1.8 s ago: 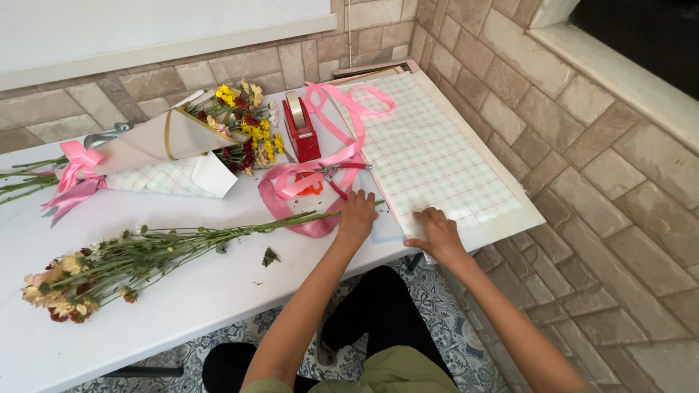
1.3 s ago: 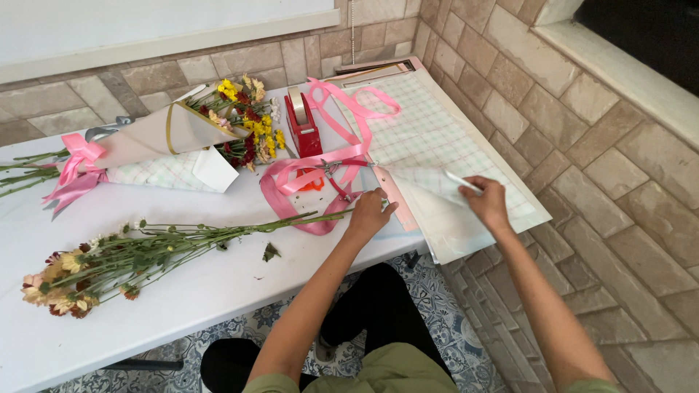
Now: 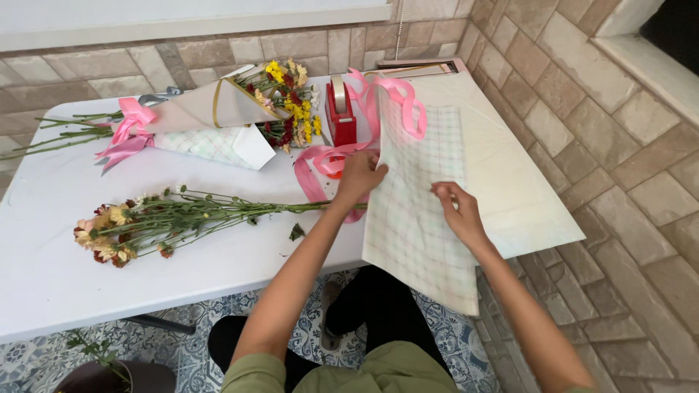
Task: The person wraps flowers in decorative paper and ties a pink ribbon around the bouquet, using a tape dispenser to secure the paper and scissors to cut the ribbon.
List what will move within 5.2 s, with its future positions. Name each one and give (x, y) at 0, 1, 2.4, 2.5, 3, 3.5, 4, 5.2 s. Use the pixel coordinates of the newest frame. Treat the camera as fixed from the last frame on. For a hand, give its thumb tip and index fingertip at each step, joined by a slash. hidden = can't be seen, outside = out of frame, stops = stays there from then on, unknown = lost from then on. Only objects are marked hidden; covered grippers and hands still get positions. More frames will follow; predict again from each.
green and pink plaid wrapping paper sheet: (421, 202) (324, 238) (267, 224) (258, 226) (252, 256) (238, 257) (247, 273) (246, 147)
long loose light pink ribbon: (388, 107) (372, 124) (383, 124) (380, 121) (349, 136) stops
left hand: (385, 169)/(381, 169) (268, 207)/(266, 209) (165, 233)/(164, 242) (158, 233)/(156, 246) (184, 238)/(174, 241) (176, 235)/(154, 232) (184, 242)/(165, 240) (161, 130)/(156, 124)
right hand: (442, 187)/(431, 185) (370, 176)/(368, 159) (416, 128)/(413, 123) (406, 127)/(408, 113) (211, 209)/(192, 194) (227, 210)/(212, 191) (255, 210)/(247, 190) (287, 38)/(281, 43)

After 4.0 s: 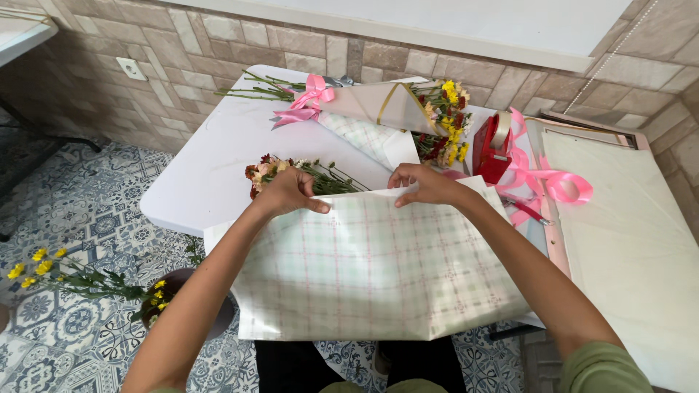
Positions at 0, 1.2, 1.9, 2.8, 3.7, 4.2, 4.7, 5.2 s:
green and pink plaid wrapping paper sheet: (371, 262) (417, 151) (434, 182) (425, 164) (446, 184) (436, 207) (428, 194) (422, 182)
left hand: (325, 211)/(311, 203) (355, 112)/(353, 106) (327, 171)/(358, 166) (295, 228)/(304, 230) (281, 188)/(297, 184) (352, 229)/(368, 209) (407, 325)/(425, 315) (396, 317)/(408, 312)
right hand: (392, 208)/(391, 188) (514, 67)/(507, 70) (503, 209)/(490, 211) (537, 94)/(548, 83) (579, 119)/(594, 125) (543, 157)/(549, 145) (473, 69)/(509, 52) (495, 53)/(502, 49)

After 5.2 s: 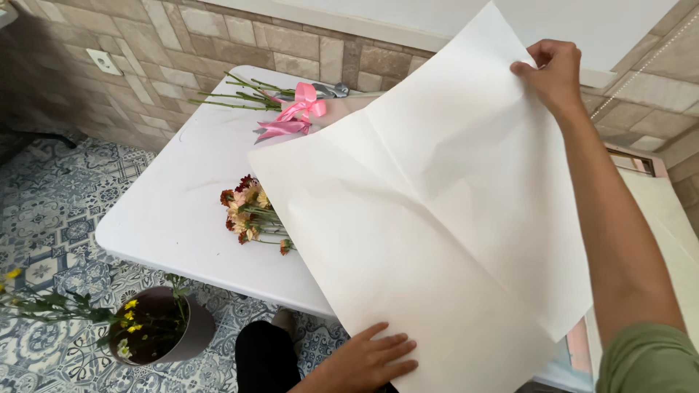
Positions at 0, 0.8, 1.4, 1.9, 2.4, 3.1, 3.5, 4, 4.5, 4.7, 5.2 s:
green and pink plaid wrapping paper sheet: (431, 213) (471, 239) (456, 266) (457, 273) (450, 268) (447, 272) (443, 274) (453, 268) (449, 277) (448, 284) (448, 282)
left hand: (398, 371)/(412, 364) (426, 290)/(430, 288) (388, 342)/(411, 346) (372, 345)/(385, 344) (372, 388)/(395, 309) (397, 273)/(395, 226) (405, 262)/(398, 225) (428, 163)/(426, 161) (425, 186)/(413, 174) (409, 190)/(409, 170) (400, 175)/(397, 159)
right hand: (520, 64)/(528, 61) (465, 285)/(465, 292) (525, 283)/(494, 259) (622, 333)/(621, 335) (560, 323)/(554, 324) (560, 349)/(548, 341) (542, 389)/(548, 347) (617, 288)/(609, 284) (631, 324)/(627, 306) (638, 333)/(634, 315) (644, 338)/(649, 327)

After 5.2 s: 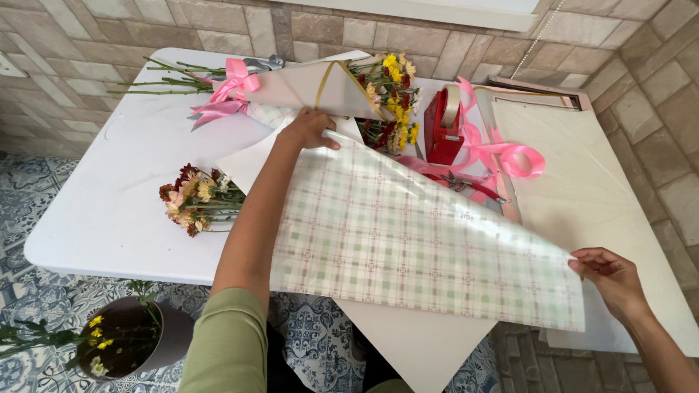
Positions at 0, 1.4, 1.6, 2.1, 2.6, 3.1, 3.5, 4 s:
green and pink plaid wrapping paper sheet: (399, 246) (389, 236) (392, 228) (398, 220) (400, 218) (398, 221) (399, 222) (389, 229)
left hand: (339, 148)/(335, 133) (249, 133)/(235, 121) (245, 140)/(229, 122) (245, 149)/(235, 129) (292, 143)/(295, 121) (294, 120)/(286, 105) (318, 182)/(316, 163) (293, 213)/(279, 233)
right hand: (570, 263)/(574, 253) (405, 308)/(391, 269) (383, 298)/(372, 255) (376, 250)/(379, 211) (372, 243)/(379, 206) (370, 247)/(379, 207) (369, 275)/(374, 231) (344, 311)/(348, 254)

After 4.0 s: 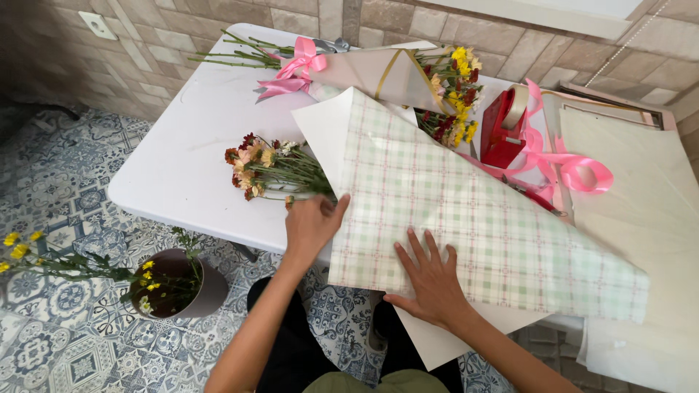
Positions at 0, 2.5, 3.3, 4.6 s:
green and pink plaid wrapping paper sheet: (442, 224) (482, 178) (456, 141) (463, 82)
bunch of peach and dark red flowers: (289, 169) (289, 169) (315, 176) (425, 251)
left hand: (348, 193)/(331, 211) (378, 191)/(373, 191) (393, 133)/(387, 128) (403, 73)/(388, 72)

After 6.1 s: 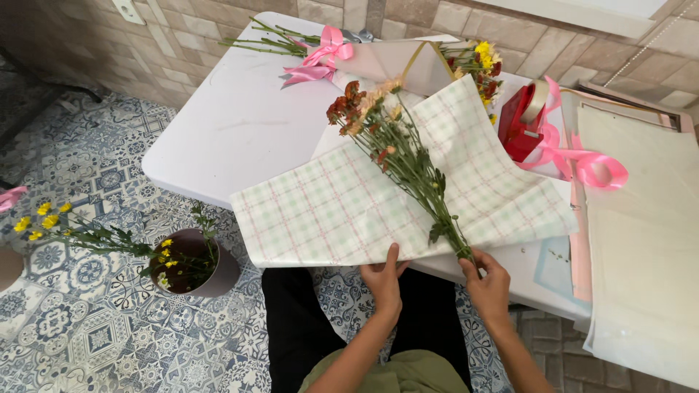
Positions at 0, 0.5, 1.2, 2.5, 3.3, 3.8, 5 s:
green and pink plaid wrapping paper sheet: (404, 191) (405, 200) (393, 201) (398, 204) (394, 204) (392, 202) (418, 185)
bunch of peach and dark red flowers: (410, 164) (408, 174) (385, 178) (391, 180) (391, 179) (405, 164) (378, 180)
left hand: (393, 247)/(367, 241) (398, 258)/(356, 254) (366, 258)/(346, 254) (374, 258)/(356, 252) (374, 259)/(352, 253) (364, 263)/(345, 252) (394, 259)/(379, 234)
right hand: (464, 259)/(467, 250) (450, 268)/(452, 261) (437, 263)/(435, 236) (446, 277)/(438, 246) (446, 282)/(439, 251) (447, 275)/(446, 246) (428, 279)/(423, 247)

